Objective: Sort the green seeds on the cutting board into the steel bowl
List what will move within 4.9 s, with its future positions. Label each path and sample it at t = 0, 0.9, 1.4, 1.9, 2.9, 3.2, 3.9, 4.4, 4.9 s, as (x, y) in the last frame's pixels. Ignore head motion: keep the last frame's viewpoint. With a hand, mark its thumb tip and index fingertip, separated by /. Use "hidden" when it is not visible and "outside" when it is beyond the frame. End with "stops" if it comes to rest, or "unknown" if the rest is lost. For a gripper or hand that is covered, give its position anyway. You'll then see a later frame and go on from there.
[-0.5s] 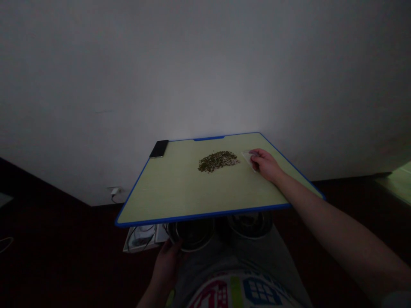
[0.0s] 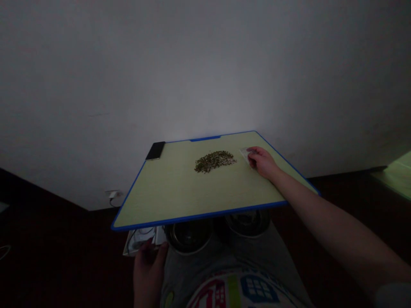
steel bowl: (247, 222) (247, 222) (245, 227) (242, 233) (238, 237) (237, 236) (237, 235) (235, 234) hidden
left hand: (167, 240)/(160, 239) (237, 228)/(238, 228) unknown
right hand: (248, 155)/(248, 151) (250, 154)/(248, 149) (252, 152)/(250, 145) (252, 151)/(256, 143) (247, 153)/(242, 148) (246, 154)/(241, 149) (246, 155)/(241, 151) stops

